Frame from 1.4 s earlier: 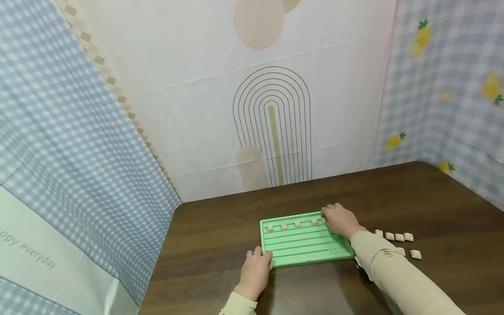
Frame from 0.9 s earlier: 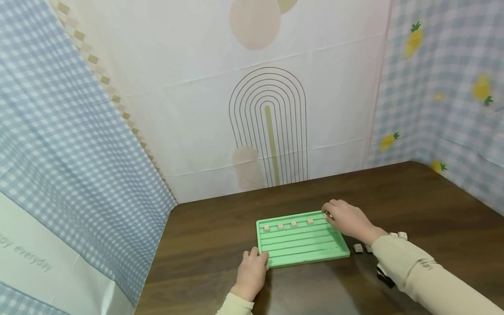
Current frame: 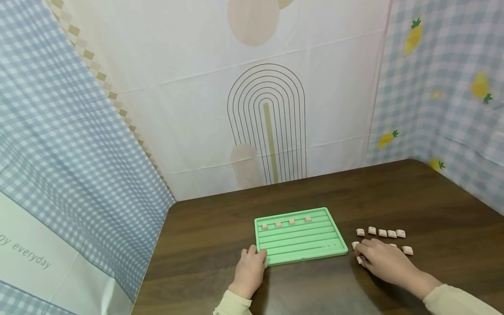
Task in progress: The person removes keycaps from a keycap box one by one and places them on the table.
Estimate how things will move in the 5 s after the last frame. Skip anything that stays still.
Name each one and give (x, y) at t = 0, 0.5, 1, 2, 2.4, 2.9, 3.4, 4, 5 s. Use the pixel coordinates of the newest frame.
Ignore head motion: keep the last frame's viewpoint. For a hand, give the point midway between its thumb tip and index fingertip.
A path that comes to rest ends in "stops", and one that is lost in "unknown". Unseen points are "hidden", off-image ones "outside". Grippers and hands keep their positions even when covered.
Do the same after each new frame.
pale pink keycap: (308, 219) (308, 219) (308, 219) (309, 217) (332, 232) (373, 259) (372, 259) hidden (371, 257)
right hand: (359, 259) (349, 240) (310, 217) (308, 215) (334, 219) (372, 257) (370, 258) (311, 223) (294, 217)

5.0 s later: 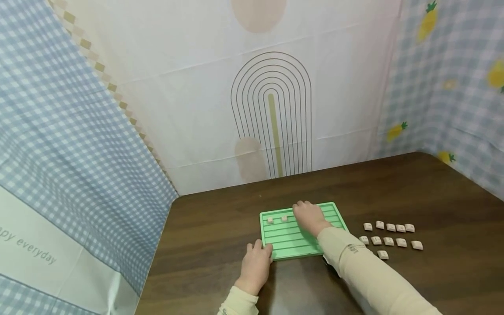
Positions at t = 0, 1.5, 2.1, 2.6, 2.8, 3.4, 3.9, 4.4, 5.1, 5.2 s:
pale pink keycap: (284, 218) (284, 218) (284, 218) (284, 218) (284, 218) (283, 218) (284, 218) (322, 217) (405, 250) (406, 253)
right hand: (300, 212) (395, 256) (374, 235) (296, 215) (285, 216) (282, 218) (283, 218) (319, 220) (401, 251) (403, 253)

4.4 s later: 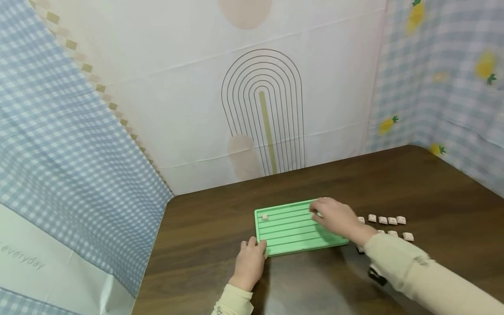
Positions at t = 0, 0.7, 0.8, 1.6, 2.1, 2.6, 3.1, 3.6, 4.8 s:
pale pink keycap: (315, 213) (398, 243) (398, 246) hidden hidden (401, 247) stops
pale pink keycap: (265, 217) (265, 217) (265, 217) (265, 217) (265, 217) (264, 217) (265, 217) (285, 207) (411, 247)
right hand: (313, 216) (394, 244) (396, 246) (346, 221) (277, 216) (267, 217) (265, 216) (286, 209) (407, 247)

